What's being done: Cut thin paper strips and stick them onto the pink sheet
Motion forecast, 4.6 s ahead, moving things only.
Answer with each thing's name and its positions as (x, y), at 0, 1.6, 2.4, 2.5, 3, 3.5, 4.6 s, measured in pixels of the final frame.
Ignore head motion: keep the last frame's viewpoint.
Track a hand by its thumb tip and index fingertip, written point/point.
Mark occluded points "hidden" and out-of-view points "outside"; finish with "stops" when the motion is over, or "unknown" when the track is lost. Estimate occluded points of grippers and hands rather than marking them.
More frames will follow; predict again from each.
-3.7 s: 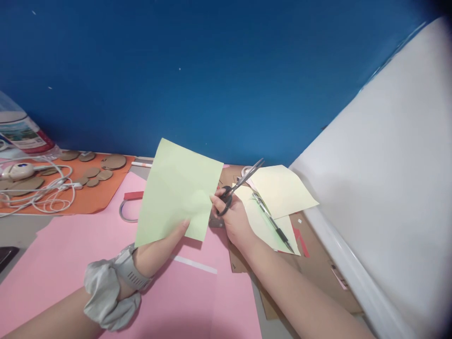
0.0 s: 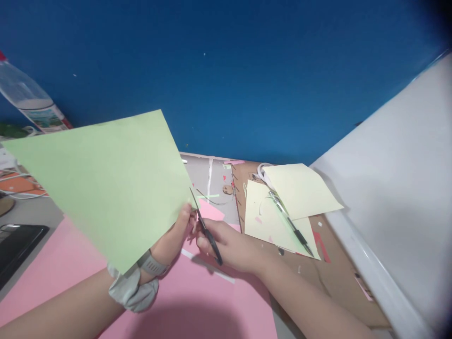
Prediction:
light green paper sheet: (117, 179) (125, 187) (120, 187) (120, 188) (125, 188) stops
right hand: (195, 242)/(198, 243) (200, 238)/(202, 244) (200, 236)/(202, 241) (200, 235)/(206, 241) (199, 232)/(216, 239) (198, 229)/(216, 239) (202, 226)/(210, 241)

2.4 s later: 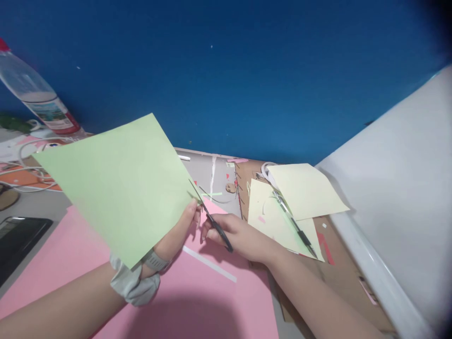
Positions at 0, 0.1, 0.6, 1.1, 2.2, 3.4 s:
light green paper sheet: (123, 183) (123, 183) (128, 183) (130, 184) (129, 184) (167, 169)
black-handled scissors: (209, 217) (209, 216) (207, 213) (207, 213) (206, 213) (231, 189)
left hand: (197, 198)/(194, 225) (196, 197)/(194, 223) (195, 198)/(193, 224) (196, 196)/(195, 222) (196, 197)/(193, 225) (193, 193)/(188, 217)
right hand: (203, 233)/(205, 239) (203, 233)/(208, 239) (201, 230)/(219, 237) (202, 227)/(219, 237) (205, 224)/(212, 239) (230, 197)/(213, 206)

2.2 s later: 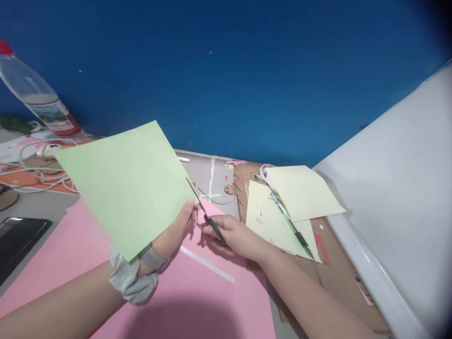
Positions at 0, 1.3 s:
light green paper sheet: (129, 185) (166, 171)
black-handled scissors: (205, 214) (229, 190)
left hand: (195, 198)/(192, 226) (192, 194)/(186, 218)
right hand: (203, 225)/(210, 240) (228, 198)/(211, 207)

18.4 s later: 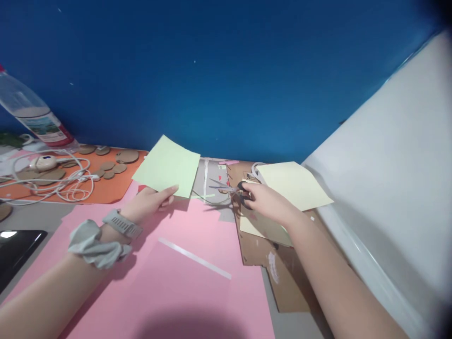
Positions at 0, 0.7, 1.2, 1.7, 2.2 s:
light green paper sheet: (168, 167) (183, 178) stops
black-handled scissors: (234, 190) (239, 186) (233, 215) (219, 232) (237, 222)
thin green paper strip: hidden (219, 195) (198, 231) (194, 246) (189, 230)
pink sheet with white tape strip: (182, 298) (181, 303) (192, 300) (198, 304) (198, 304)
left hand: (177, 183)/(165, 199) (175, 336)/(222, 304) (228, 324)/(225, 260) (182, 239)/(176, 266) (158, 219)/(163, 241)
right hand: (248, 199)/(246, 200) (245, 200)/(241, 199) (231, 237)/(228, 236) (232, 252)/(231, 253) (240, 240)/(242, 244)

